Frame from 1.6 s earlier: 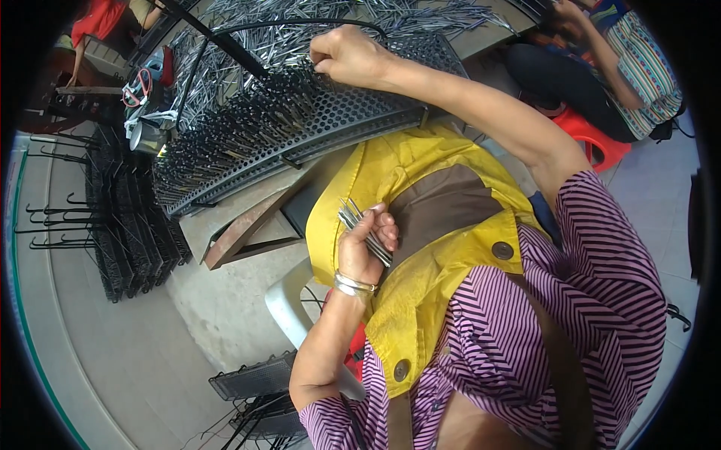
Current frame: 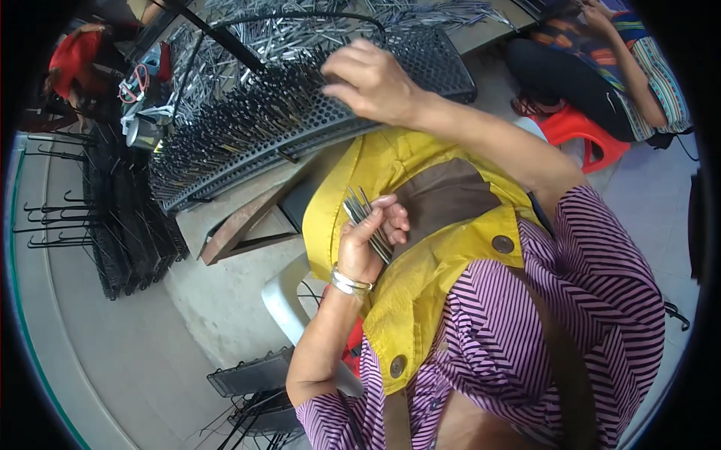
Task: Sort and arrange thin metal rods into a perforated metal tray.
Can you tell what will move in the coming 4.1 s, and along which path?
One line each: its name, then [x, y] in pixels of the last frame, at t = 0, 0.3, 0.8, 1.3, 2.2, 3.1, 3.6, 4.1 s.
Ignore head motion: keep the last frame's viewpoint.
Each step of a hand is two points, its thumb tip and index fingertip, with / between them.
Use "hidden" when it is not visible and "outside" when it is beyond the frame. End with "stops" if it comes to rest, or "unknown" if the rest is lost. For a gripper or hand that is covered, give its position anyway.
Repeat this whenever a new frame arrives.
bundle of thin metal rods: [368, 225] [376, 231] [361, 229] [355, 229] hidden [370, 223] [375, 227] [367, 224]
few thin metal rods: hidden hidden [380, 194] [363, 111] hidden hidden hidden hidden
few thin metal rods: hidden hidden hidden hidden hidden hidden [380, 211] [333, 62]
left hand: [377, 209]/[391, 198] [384, 213]/[399, 202] [382, 211]/[391, 204] [353, 205]/[370, 200] unknown
right hand: [330, 88]/[329, 73] [370, 213]/[374, 217] [376, 185]/[373, 185] [368, 80]/[363, 68] [309, 72]/[309, 72] [297, 78]/[306, 74] [376, 194]/[377, 192] [332, 40]/[338, 38]

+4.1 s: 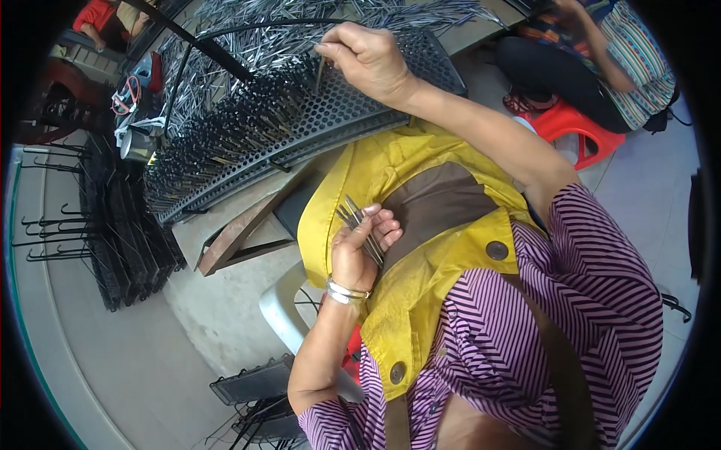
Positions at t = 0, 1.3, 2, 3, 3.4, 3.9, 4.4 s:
few thin metal rods: hidden hidden [374, 194] [324, 72] [322, 77] hidden hidden
left hand: [366, 217]/[377, 207] [363, 215]/[379, 201] [377, 217]/[392, 212] [355, 211]/[379, 201] [356, 212]/[379, 201] unknown
right hand: [319, 49]/[324, 46] [301, 89]/[307, 80] [363, 183]/[364, 184] [324, 59]/[321, 52] [320, 68]/[318, 62] [289, 78]/[296, 72] [282, 96]/[290, 92]

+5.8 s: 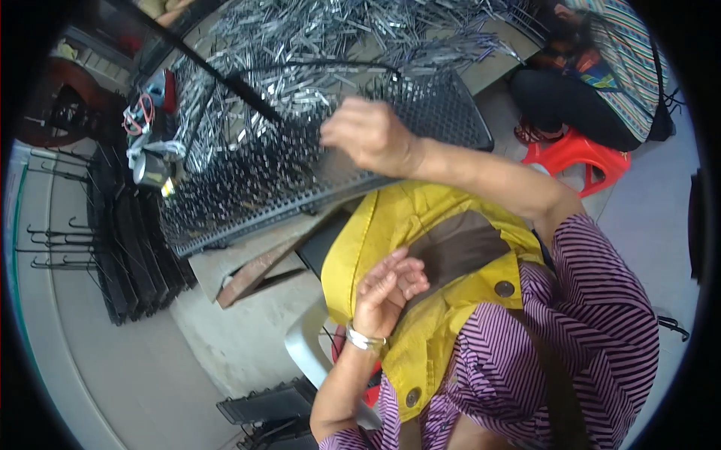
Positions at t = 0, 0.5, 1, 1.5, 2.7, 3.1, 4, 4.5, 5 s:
large bundle of thin metal rods: hidden hidden hidden hidden [363, 68] [359, 70] [273, 23] [186, 60] [142, 131]
left hand: [393, 275]/[406, 251] [377, 279]/[394, 258] [367, 278]/[382, 263] [364, 277]/[380, 265] [368, 275]/[383, 264] [342, 273]/[361, 264] [212, 33]/[215, 46] [200, 46]/[209, 51] [99, 129]/[110, 118]
right hand: [331, 141]/[333, 136] [393, 65]/[394, 57] [450, 78]/[402, 52] [384, 54]/[377, 46] [386, 63]/[371, 54] [379, 66]/[375, 62] [278, 33]/[276, 31] [226, 70]/[227, 70] [299, 25]/[306, 28]

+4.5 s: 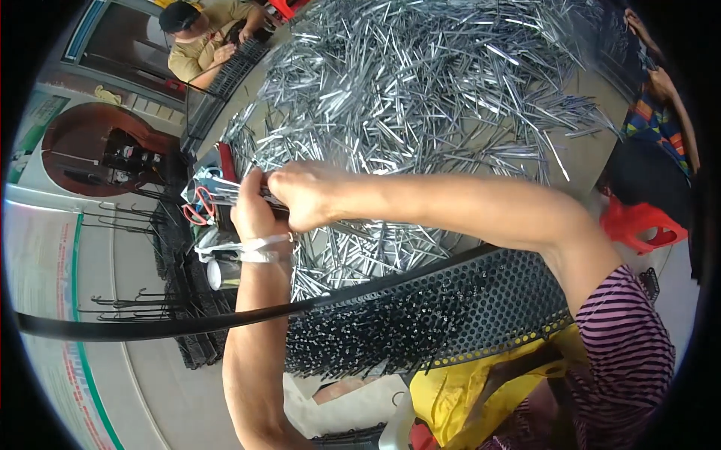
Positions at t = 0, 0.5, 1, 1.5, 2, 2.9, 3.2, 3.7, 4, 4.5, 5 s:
large bundle of thin metal rods: [242, 195] [214, 267] [373, 434] [465, 410] [463, 408] [462, 412] [460, 412] [464, 419] stops
small bunch of thin metal rods: hidden [380, 114] [504, 334] [469, 372] hidden hidden hidden hidden hidden hidden hidden
thin metal rod: hidden hidden hidden hidden hidden hidden hidden [462, 392] [456, 359] hidden hidden
left hand: [254, 165]/[267, 171] [162, 268]/[172, 263] [308, 407]/[328, 425] [450, 383]/[463, 384] [451, 390]/[457, 379] [472, 407]/[467, 387] [471, 408]/[466, 386] [477, 415]/[473, 391] stops
right hand: [299, 213]/[301, 209] [374, 118]/[384, 123] [445, 306]/[451, 315] [460, 379]/[465, 381] [451, 395]/[464, 384] [442, 332]/[445, 315] [416, 312]/[426, 305] [446, 381]/[449, 378] [465, 333]/[461, 332] [422, 330]/[425, 324] [443, 382]/[442, 376]

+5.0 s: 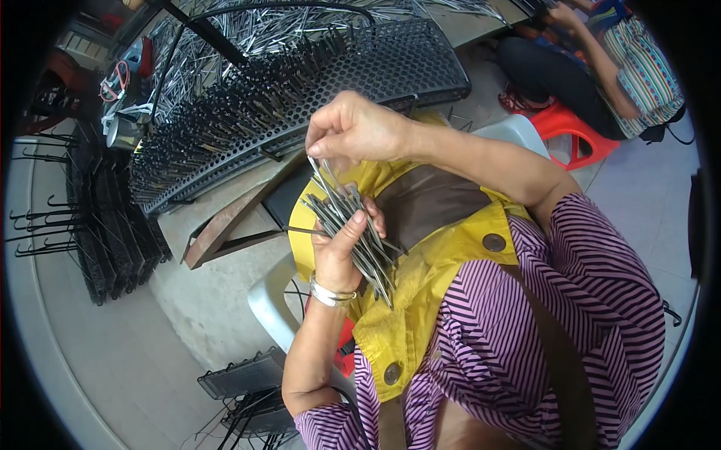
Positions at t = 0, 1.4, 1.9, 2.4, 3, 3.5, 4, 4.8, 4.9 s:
thin metal rod: hidden [331, 184] [297, 86] hidden hidden hidden hidden hidden hidden
pair of thin metal rods: hidden hidden hidden hidden [377, 212] [385, 203] [367, 108] [317, 64] [319, 64]
left hand: [364, 215]/[353, 190] [367, 215]/[356, 189] [368, 215]/[353, 187] [369, 216]/[353, 197] [374, 218]/[361, 205] [378, 220]/[365, 207] [379, 224]/[362, 207] [368, 219]/[344, 196] [378, 221]/[352, 195]
right hand: [312, 156]/[312, 158] [315, 170]/[321, 164] [291, 69]/[299, 61] [335, 178]/[353, 167] [367, 193]/[364, 191] [367, 164]/[366, 163] [373, 68]/[370, 60] [319, 35]/[315, 27] [315, 34]/[314, 26]

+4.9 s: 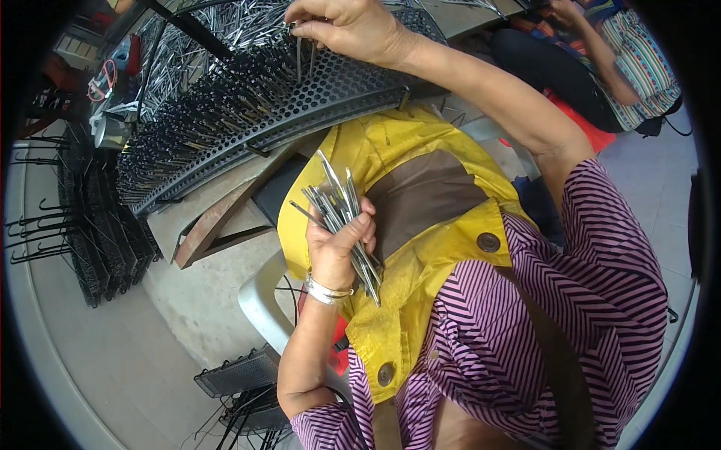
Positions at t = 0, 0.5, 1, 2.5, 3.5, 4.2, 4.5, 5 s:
pair of thin metal rods: [304, 56] [294, 61] [293, 78] hidden hidden hidden hidden hidden
few thin metal rods: hidden hidden hidden hidden hidden [361, 172] [354, 103] [297, 73]
left hand: [368, 218]/[342, 191] [367, 218]/[339, 188] [367, 219]/[334, 186] [356, 215]/[347, 190] [362, 220]/[357, 204] [363, 213]/[363, 209] [354, 211]/[354, 207] [353, 209]/[353, 208]
right hand: [300, 26]/[298, 17] [280, 42]/[271, 32] [283, 67]/[283, 60] [326, 34]/[329, 37] [336, 185]/[342, 170] [356, 168]/[356, 167] [361, 80]/[358, 79] [294, 71]/[292, 64]

